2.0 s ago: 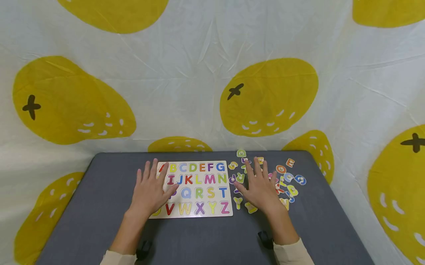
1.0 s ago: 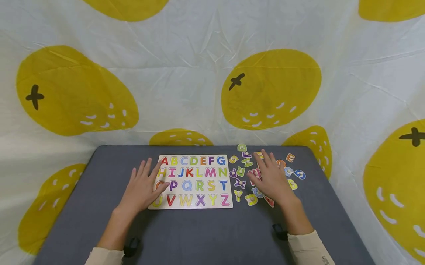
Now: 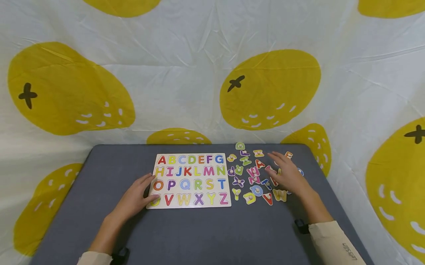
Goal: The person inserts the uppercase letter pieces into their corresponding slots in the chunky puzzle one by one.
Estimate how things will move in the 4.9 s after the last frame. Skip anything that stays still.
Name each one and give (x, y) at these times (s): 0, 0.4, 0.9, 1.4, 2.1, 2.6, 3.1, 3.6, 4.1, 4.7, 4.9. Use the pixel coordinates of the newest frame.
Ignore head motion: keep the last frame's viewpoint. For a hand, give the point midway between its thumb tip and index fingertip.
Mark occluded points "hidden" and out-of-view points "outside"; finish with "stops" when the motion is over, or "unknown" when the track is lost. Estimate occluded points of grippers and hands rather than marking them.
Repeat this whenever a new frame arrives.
red letter A piece: (260, 165) (260, 165) (260, 165) (259, 164) (257, 161) (236, 159) (211, 158) (191, 161) (175, 160) (162, 160) (162, 160)
right hand: (273, 162) (271, 163) (265, 164) (263, 164) (261, 160) (241, 158) (215, 158) (195, 160) (177, 160) (165, 160) (166, 160)

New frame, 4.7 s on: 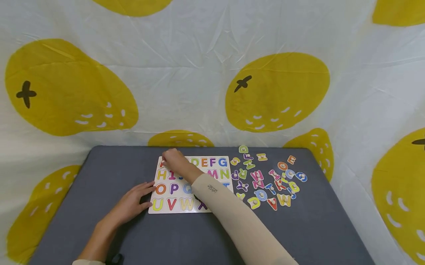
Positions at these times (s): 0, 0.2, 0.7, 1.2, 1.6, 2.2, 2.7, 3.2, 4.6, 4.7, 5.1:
yellow letter B piece: (294, 187) (294, 187) (294, 187) (294, 187) (294, 187) (294, 187) (294, 187) hidden (293, 185) (294, 185) (291, 179)
right hand: (167, 163) (167, 162) (167, 162) (172, 159) (188, 157) (216, 161) (247, 163) (274, 167) (298, 187) (298, 186) (296, 180)

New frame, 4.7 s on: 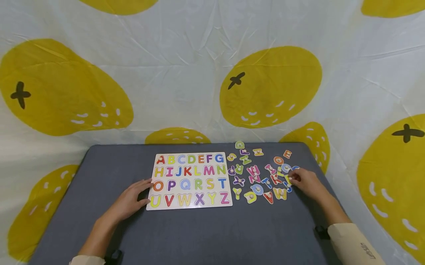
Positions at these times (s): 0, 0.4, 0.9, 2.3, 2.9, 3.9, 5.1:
yellow letter B piece: (289, 180) (286, 174) (264, 168) (187, 158) (172, 159) stops
right hand: (294, 181) (291, 175) (270, 169) (189, 159) (175, 158) (174, 158) (220, 160)

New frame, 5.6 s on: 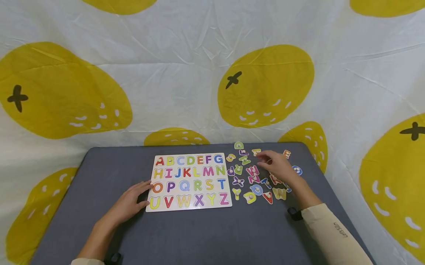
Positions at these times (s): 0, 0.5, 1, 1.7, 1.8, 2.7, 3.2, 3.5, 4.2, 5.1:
light blue letter C piece: (285, 168) (285, 168) (284, 167) (283, 162) (279, 161) (222, 156) (195, 157) (186, 160) (180, 161) (180, 160)
right hand: (262, 161) (287, 163) (291, 167) (289, 163) (286, 162) (227, 157) (198, 157) (189, 158) (183, 161) (184, 160)

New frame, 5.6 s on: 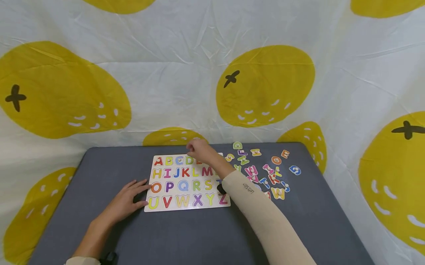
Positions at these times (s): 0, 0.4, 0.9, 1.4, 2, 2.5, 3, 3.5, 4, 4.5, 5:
green letter D piece: (237, 146) (237, 146) (237, 146) (237, 146) (237, 146) (236, 145) (236, 145) (236, 145) (223, 149) (205, 155) (191, 159)
right hand: (191, 152) (208, 150) (237, 156) (252, 160) (250, 149) (241, 145) (241, 145) (242, 144) (228, 149) (209, 155) (197, 158)

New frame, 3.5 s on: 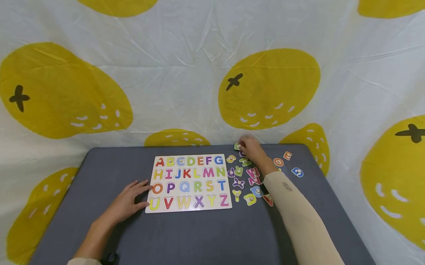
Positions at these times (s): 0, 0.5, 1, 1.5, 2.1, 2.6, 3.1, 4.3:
green letter D piece: (238, 146) (224, 151) (206, 158) (192, 161) stops
right hand: (243, 146) (229, 151) (211, 158) (198, 160) (195, 162) (195, 163) (203, 158) (284, 151)

